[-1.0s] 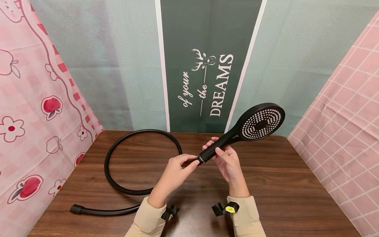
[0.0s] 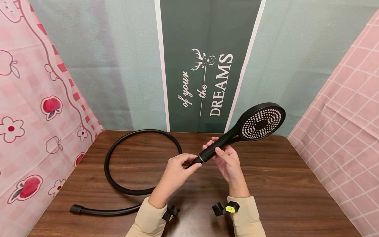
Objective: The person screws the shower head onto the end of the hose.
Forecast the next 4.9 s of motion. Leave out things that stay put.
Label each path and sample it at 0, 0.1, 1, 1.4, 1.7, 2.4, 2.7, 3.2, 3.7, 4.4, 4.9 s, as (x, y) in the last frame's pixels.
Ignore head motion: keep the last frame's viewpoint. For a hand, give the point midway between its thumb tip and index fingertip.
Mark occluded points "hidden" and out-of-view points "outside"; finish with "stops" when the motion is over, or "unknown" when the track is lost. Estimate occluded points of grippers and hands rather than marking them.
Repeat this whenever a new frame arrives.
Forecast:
black handheld shower head: (244, 128) (244, 128) (244, 129) (244, 128) (244, 128) (244, 128) (245, 128) (243, 130) (237, 133) (232, 144) (230, 149)
left hand: (204, 164) (204, 164) (204, 164) (203, 163) (203, 164) (203, 164) (204, 164) (204, 162) (207, 164) (208, 169) (207, 172)

